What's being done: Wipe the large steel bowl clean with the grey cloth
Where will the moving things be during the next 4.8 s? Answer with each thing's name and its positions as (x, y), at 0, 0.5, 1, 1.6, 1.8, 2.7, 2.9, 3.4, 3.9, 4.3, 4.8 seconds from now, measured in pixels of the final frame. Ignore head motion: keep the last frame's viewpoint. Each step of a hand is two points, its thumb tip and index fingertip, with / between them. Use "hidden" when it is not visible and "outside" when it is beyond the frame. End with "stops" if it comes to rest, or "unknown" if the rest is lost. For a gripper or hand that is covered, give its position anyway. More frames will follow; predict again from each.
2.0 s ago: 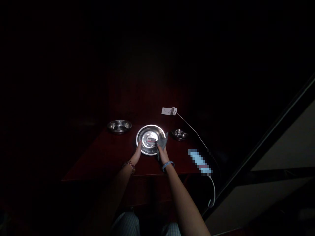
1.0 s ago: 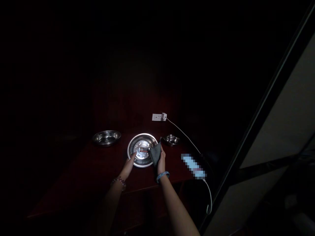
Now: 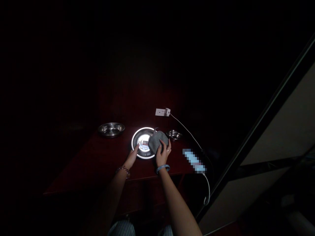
left hand: (140, 143)/(142, 145) (139, 143)/(141, 143) (139, 143)/(141, 143) (138, 141)/(138, 139) (139, 141)/(140, 139) (146, 149)/(146, 145) (146, 148)/(145, 144) (145, 146)/(144, 144) (145, 146)/(144, 142) (147, 149)/(146, 145) (143, 149)/(144, 148)
right hand: (161, 145)/(160, 140) (159, 144)/(161, 139) (158, 144)/(161, 137) (156, 144)/(155, 145) (156, 143)/(154, 145) (155, 145)/(155, 147) stops

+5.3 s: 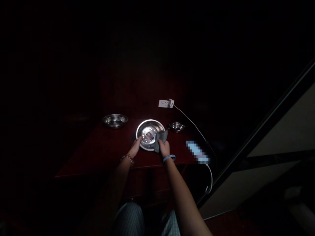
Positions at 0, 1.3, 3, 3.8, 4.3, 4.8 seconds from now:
left hand: (142, 135)/(145, 137) (145, 134)/(145, 131) (143, 133)/(143, 131) (141, 135)/(139, 135) stops

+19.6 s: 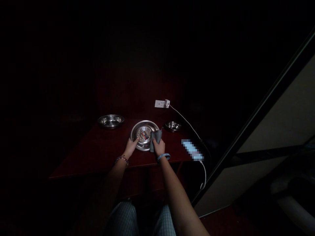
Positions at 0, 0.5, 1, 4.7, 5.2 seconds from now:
left hand: (139, 138)/(137, 135) (138, 139)/(137, 135) (138, 138)/(137, 135) (134, 133)/(134, 136) (131, 130)/(136, 132)

